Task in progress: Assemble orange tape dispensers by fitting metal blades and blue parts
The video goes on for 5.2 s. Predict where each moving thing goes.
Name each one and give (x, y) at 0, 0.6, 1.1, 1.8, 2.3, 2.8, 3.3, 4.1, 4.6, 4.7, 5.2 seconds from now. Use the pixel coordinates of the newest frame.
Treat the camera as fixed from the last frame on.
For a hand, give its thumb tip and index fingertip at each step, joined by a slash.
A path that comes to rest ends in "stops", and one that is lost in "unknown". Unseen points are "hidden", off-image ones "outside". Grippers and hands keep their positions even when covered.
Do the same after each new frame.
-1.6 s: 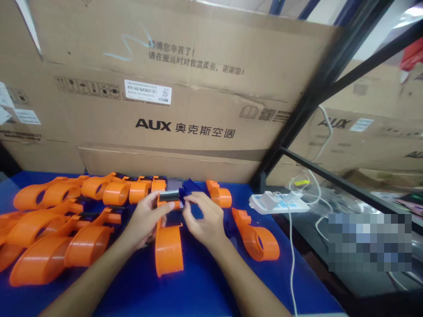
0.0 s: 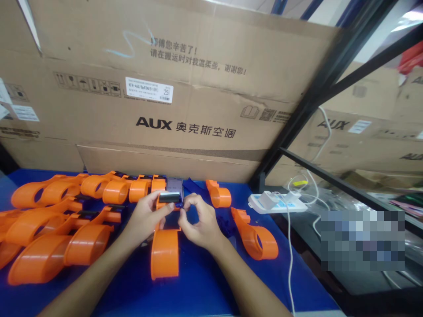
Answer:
orange tape dispenser body: (165, 247) (166, 251) (171, 250) (165, 255) (164, 257) (162, 235) (174, 235) (172, 235) (186, 215) (188, 213) (188, 211)
small blue side cap: (180, 204) (183, 202) (182, 207) (180, 208) (178, 209) (166, 193) stops
translucent blue cover plate: hidden hidden hidden hidden hidden hidden hidden (175, 193) (190, 184) (189, 188) (187, 190)
left hand: (175, 205)/(173, 195) (178, 205)/(172, 186) (181, 214)/(180, 190) (180, 206)/(178, 195) (182, 208)/(180, 194) (167, 191)/(181, 195) (167, 193)/(178, 194) (165, 194)/(177, 193) (167, 194)/(166, 189) stops
right hand: (184, 211)/(185, 211) (188, 195)/(184, 181) (188, 199)/(187, 188) (181, 200)/(192, 201) (180, 201)/(190, 202) (186, 217)/(194, 218) (198, 210)/(199, 212) (181, 203)/(177, 190) (196, 193)/(193, 181) (196, 197)/(192, 186) (192, 198)/(188, 188)

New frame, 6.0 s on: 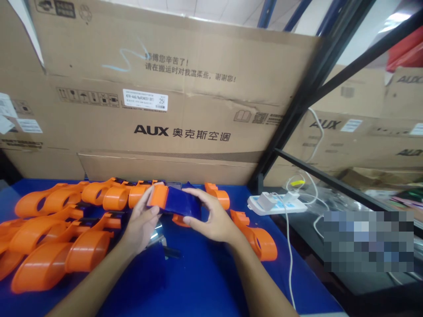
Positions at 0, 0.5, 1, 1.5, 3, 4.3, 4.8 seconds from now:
orange tape dispenser body: (173, 204) (166, 201) (164, 200) (181, 208) (169, 201) hidden hidden
orange tape dispenser body: (219, 196) (219, 196) (219, 196) (219, 196) (220, 193) (234, 177) (210, 184)
small blue side cap: hidden hidden hidden (172, 181) (182, 192) hidden hidden
translucent blue cover plate: (183, 203) (177, 207) (176, 208) (188, 189) hidden hidden hidden
left hand: (159, 203)/(158, 184) (166, 202)/(157, 188) (164, 200)/(155, 190) (172, 212)/(167, 185) (160, 195)/(163, 185) unknown
right hand: (185, 217)/(183, 188) (180, 218)/(178, 194) (179, 219)/(178, 194) (193, 196)/(184, 189) (221, 186)/(223, 185) (255, 185)/(249, 169) (214, 186)/(214, 176)

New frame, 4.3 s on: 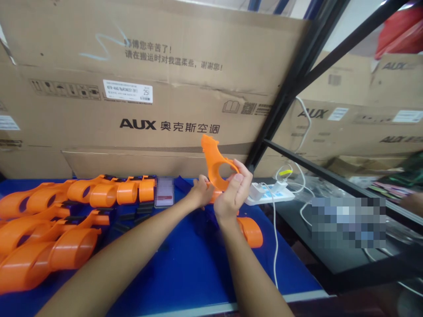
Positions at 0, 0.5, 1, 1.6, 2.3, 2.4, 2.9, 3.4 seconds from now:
orange tape dispenser body: (219, 167) (194, 176) (149, 194) (133, 187) (138, 190) (138, 190) (143, 192) (144, 192)
stack of translucent blue plates: (135, 265) (135, 265) (135, 265) (124, 284) (130, 299) (141, 295) (193, 205) (183, 205)
right hand: (239, 175)/(235, 160) (201, 178)/(201, 168) (171, 200)/(169, 204) (128, 305)/(115, 258) (148, 315)/(139, 282) (156, 315)/(148, 278) (191, 212)/(199, 203) (177, 213)/(190, 200)

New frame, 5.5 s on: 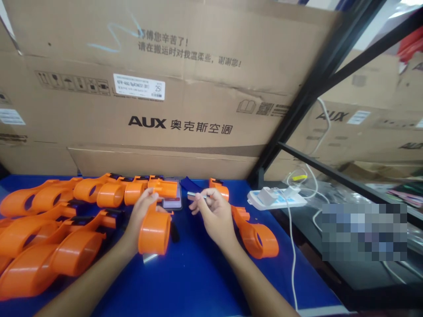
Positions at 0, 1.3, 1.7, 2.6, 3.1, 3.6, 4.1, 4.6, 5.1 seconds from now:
orange tape dispenser body: (155, 225) (162, 240) (166, 247) (162, 240) (160, 239) (157, 238) (154, 236) (165, 243) (170, 251)
metal blade: (196, 195) (192, 193) (188, 198) (174, 193) (171, 191) (168, 190) (165, 189) (172, 195) (176, 200)
black roller: (174, 232) (174, 232) (174, 232) (174, 232) (174, 232) (182, 221) (188, 210) (195, 200) (176, 209)
left hand: (161, 193)/(159, 193) (165, 198)/(163, 191) (172, 203)/(171, 193) (167, 200)/(169, 191) unknown
right hand: (197, 193)/(201, 197) (194, 195)/(192, 197) (189, 199)/(188, 207) (187, 206)/(180, 195) (173, 229)/(168, 224) (164, 249)/(163, 234) (172, 240)/(166, 238) (197, 202)/(194, 196) (188, 210)/(182, 205)

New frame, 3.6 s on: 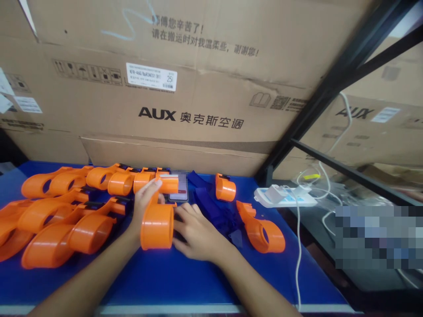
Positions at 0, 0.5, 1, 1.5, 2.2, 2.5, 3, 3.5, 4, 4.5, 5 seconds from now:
orange tape dispenser body: (165, 226) (163, 224) (172, 231) (177, 239) (173, 239) (169, 231) (168, 229) (166, 228) (167, 230) (167, 230) (161, 234)
metal blade: (177, 181) (174, 180) (180, 187) (184, 192) (181, 192) (175, 187) (174, 184) (171, 181) (174, 183) (174, 182) hidden
black roller: (189, 212) (197, 200) (205, 190) (187, 196) (183, 196) (177, 191) (176, 188) (173, 186) (176, 187) (176, 187) (177, 191)
small blue side cap: hidden hidden hidden hidden hidden hidden hidden hidden hidden (225, 200) (199, 203)
right hand: (171, 238)/(170, 224) (179, 230)/(173, 227) (205, 195)/(203, 188) (196, 201)/(190, 196) (201, 196)/(195, 189) (203, 201)/(205, 202) (203, 198)/(205, 201) (236, 206)/(230, 205) (226, 215)/(220, 209) (224, 199)/(222, 194) (192, 202)/(190, 196)

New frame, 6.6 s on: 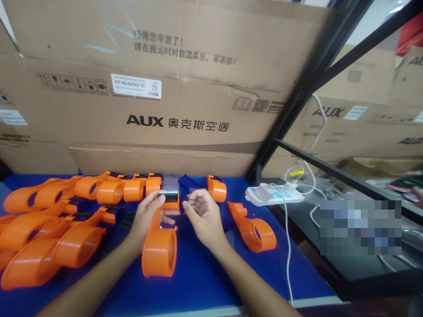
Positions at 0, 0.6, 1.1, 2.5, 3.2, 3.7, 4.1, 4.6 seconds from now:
orange tape dispenser body: (159, 243) (170, 244) (166, 247) (165, 244) (164, 258) (162, 249) (161, 256) (162, 253)
metal blade: (168, 192) (169, 196) (171, 197) (168, 195) (176, 203) hidden hidden hidden
black roller: (169, 197) (170, 201) (171, 203) (168, 201) (174, 210) (180, 203) hidden hidden
small blue side cap: (188, 203) (187, 201) (184, 205) (178, 208) (185, 215) (183, 214) (180, 212) (177, 208)
left hand: (168, 194)/(168, 194) (176, 205)/(171, 196) (176, 209)/(175, 200) (171, 208)/(173, 199) (178, 217)/(173, 185) (174, 217)/(180, 188) (183, 217)/(187, 197) (181, 213)/(184, 196)
right hand: (185, 201)/(191, 199) (185, 203)/(192, 195) (185, 211)/(189, 216) (180, 213)/(182, 217) (185, 205)/(179, 193) (184, 207)/(185, 195) (178, 209)/(184, 199) (182, 203)/(181, 196)

